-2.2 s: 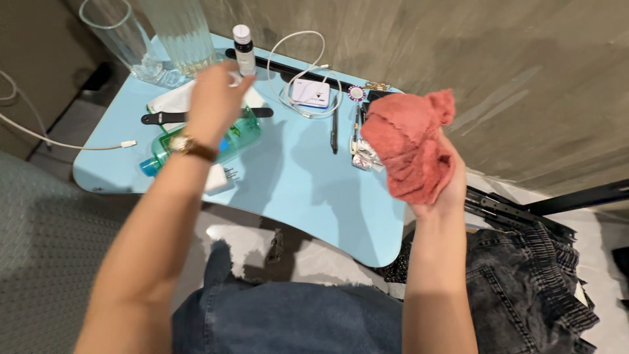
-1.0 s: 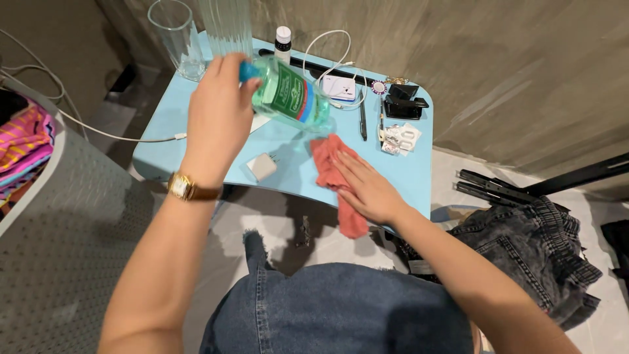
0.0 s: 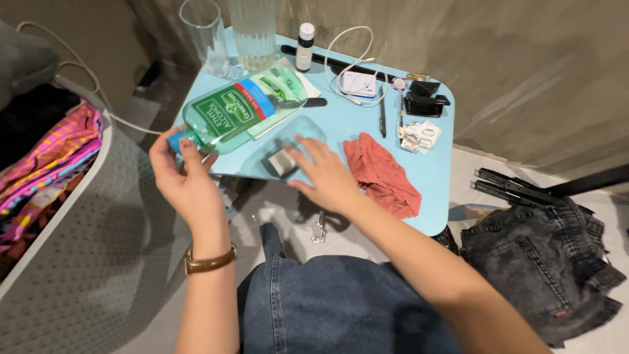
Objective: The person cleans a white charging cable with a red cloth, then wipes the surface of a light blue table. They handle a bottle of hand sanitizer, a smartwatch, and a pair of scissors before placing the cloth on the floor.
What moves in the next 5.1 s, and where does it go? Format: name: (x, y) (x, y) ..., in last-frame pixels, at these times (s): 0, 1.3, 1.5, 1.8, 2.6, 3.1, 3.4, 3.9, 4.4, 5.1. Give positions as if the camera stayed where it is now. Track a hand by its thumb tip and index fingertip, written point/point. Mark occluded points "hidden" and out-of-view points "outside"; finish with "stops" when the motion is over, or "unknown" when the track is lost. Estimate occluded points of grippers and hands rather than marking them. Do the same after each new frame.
red cloth: (381, 175) (381, 175) (381, 175) (381, 175) (381, 175) (381, 175) (381, 175) (381, 175) (381, 175) (362, 174)
green ethyl alcohol bottle: (241, 108) (253, 59) (237, 58) (223, 59) (306, 77) outside (301, 31) (294, 21) stops
white charger plug: (282, 162) (363, 62) (336, 64) (328, 63) (331, 60) stops
black smartwatch: (285, 102) (285, 102) (285, 102) (285, 102) (285, 102) (285, 102) (285, 102) (266, 99) (306, 115) (315, 116)
left hand: (185, 141)/(178, 131) (199, 95)/(189, 85) (185, 94)/(172, 85) (171, 95)/(158, 84) (223, 94)/(214, 70) (207, 103)/(199, 86) (209, 103)/(200, 88) (199, 106)/(190, 94) (242, 109)/(234, 97) (255, 116)/(241, 108)
right hand: (294, 184)/(288, 147) (357, 71)/(369, 55) (334, 77)/(341, 60) (330, 69)/(335, 55) (318, 106)/(322, 47) outside (305, 19)/(298, 1) (276, 110)/(275, 85) (314, 128)/(311, 104) (368, 192)/(358, 160)

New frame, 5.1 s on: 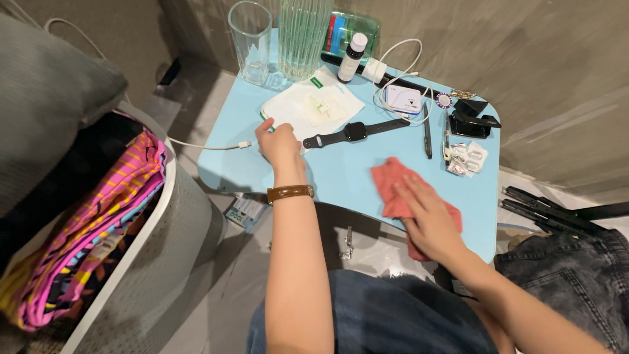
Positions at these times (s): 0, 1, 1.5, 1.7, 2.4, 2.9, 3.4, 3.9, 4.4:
red cloth: (405, 200) (218, 100) (232, 119) (233, 117) (299, 205) (401, 158) (395, 166) (388, 168) (372, 201)
white charging cable: (206, 148) (207, 187) (208, 198) (192, 198) (210, 120) (221, 131) stops
silver foil blister pack: (346, 244) (346, 244) (346, 244) (346, 244) (346, 244) (346, 244) (346, 244) (329, 249) (370, 223)
left hand: (287, 129)/(272, 119) (215, 127)/(189, 143) (214, 134)/(201, 138) (204, 113)/(182, 97) (253, 104)/(243, 99) (360, 131)/(362, 138) (321, 233)/(320, 222) (324, 250)/(327, 242) (347, 223)/(368, 211)
right hand: (404, 217)/(397, 183) (241, 114)/(241, 85) (263, 138)/(242, 112) (258, 142)/(238, 117) (324, 209)/(300, 194) (368, 188)/(360, 166) (370, 199)/(379, 160) (381, 199)/(377, 170) (404, 178)/(380, 188)

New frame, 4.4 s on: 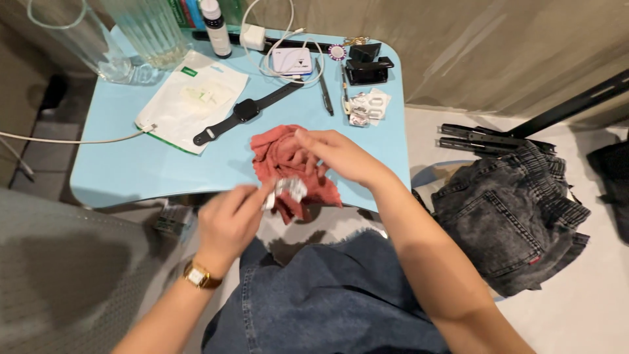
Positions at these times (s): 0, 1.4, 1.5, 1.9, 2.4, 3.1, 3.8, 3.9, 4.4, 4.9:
red cloth: (290, 167) (280, 170) (282, 147) (293, 159) (298, 126) (350, 124) stops
silver foil blister pack: (285, 191) (347, 98) (346, 92) (343, 98) stops
dark gray denim shorts: (511, 216) (511, 216) (511, 216) (511, 216) (511, 216) (511, 216) (527, 197) (553, 201) outside outside
left hand: (256, 198)/(269, 180) (299, 135)/(285, 118) (296, 118)/(290, 98) (317, 116)/(315, 87) (369, 107)/(356, 85) (474, 216)/(470, 212) (403, 242)/(387, 239) (409, 232)/(386, 226) (568, 191)/(537, 202) outside
right hand: (298, 135)/(284, 152) (391, 92)/(404, 75) (389, 85)/(403, 65) (387, 83)/(394, 77) (398, 96)/(403, 92) (473, 254)/(523, 282) (520, 228)/(510, 229) (545, 226)/(520, 226) outside/(597, 249) outside

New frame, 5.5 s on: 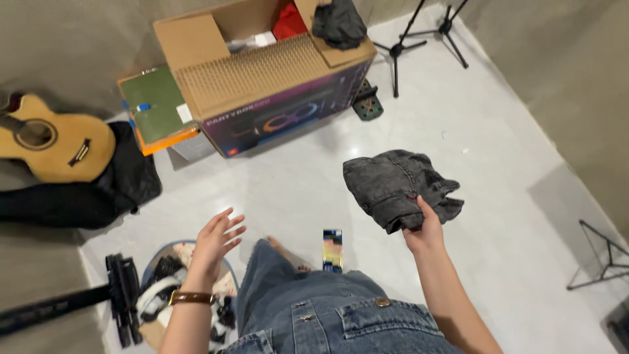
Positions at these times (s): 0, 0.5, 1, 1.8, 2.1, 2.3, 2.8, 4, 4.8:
dark gray denim shorts: (398, 189) (405, 110) (426, 50) (396, 44) stops
left hand: (224, 217)/(231, 210) (246, 140)/(250, 136) (252, 113)/(255, 110) (260, 167)/(261, 165) (271, 200)/(268, 197) (291, 243)/(286, 240) (356, 332)/(353, 330) outside outside
right hand: (421, 199)/(413, 198) (432, 123)/(421, 124) (444, 49)/(434, 51) (395, 129)/(392, 135) (360, 92)/(358, 96) (314, 87)/(310, 88) (292, 138)/(287, 137) (215, 220)/(211, 219) (284, 257)/(280, 252)

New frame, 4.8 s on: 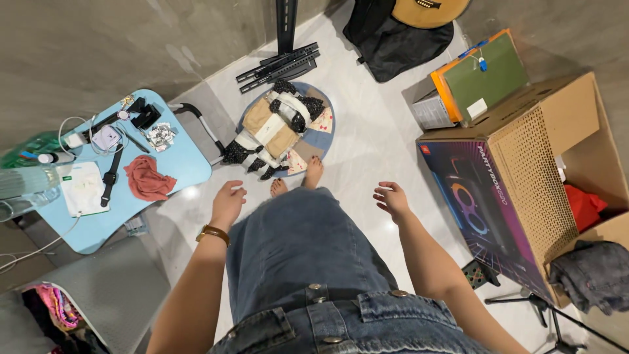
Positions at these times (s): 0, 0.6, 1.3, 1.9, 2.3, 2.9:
red cloth: (148, 179) (148, 179) (148, 179) (150, 172) (214, 188) (254, 188)
left hand: (242, 190)/(241, 183) (224, 216)/(224, 211) (179, 204)/(160, 193) (167, 179)/(149, 172) (221, 185)/(216, 183) (247, 181)/(248, 173)
right hand: (378, 190)/(380, 184) (364, 149)/(362, 143) (269, 165)/(266, 160) (230, 184)/(230, 181) (239, 172)/(245, 171) (324, 138)/(328, 137)

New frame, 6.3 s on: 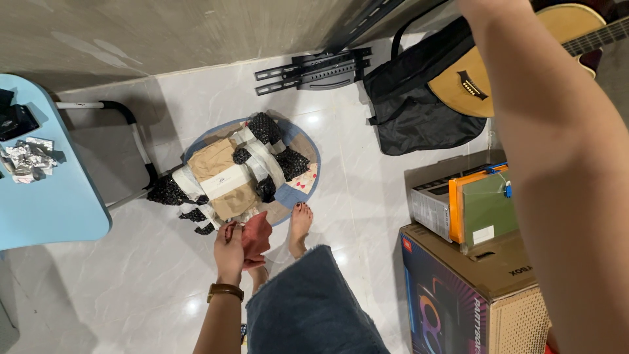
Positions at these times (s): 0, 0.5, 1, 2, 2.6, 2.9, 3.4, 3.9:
red cloth: (255, 239) (258, 235) (256, 232) (236, 241) (285, 214) (368, 241) (370, 224) (344, 189)
left hand: (237, 226)/(237, 222) (238, 222)/(238, 217) (237, 221)/(237, 216) (217, 227)/(224, 224) (280, 200)/(285, 196) (368, 241)/(367, 228) (357, 205)/(358, 209) (339, 178)/(343, 175)

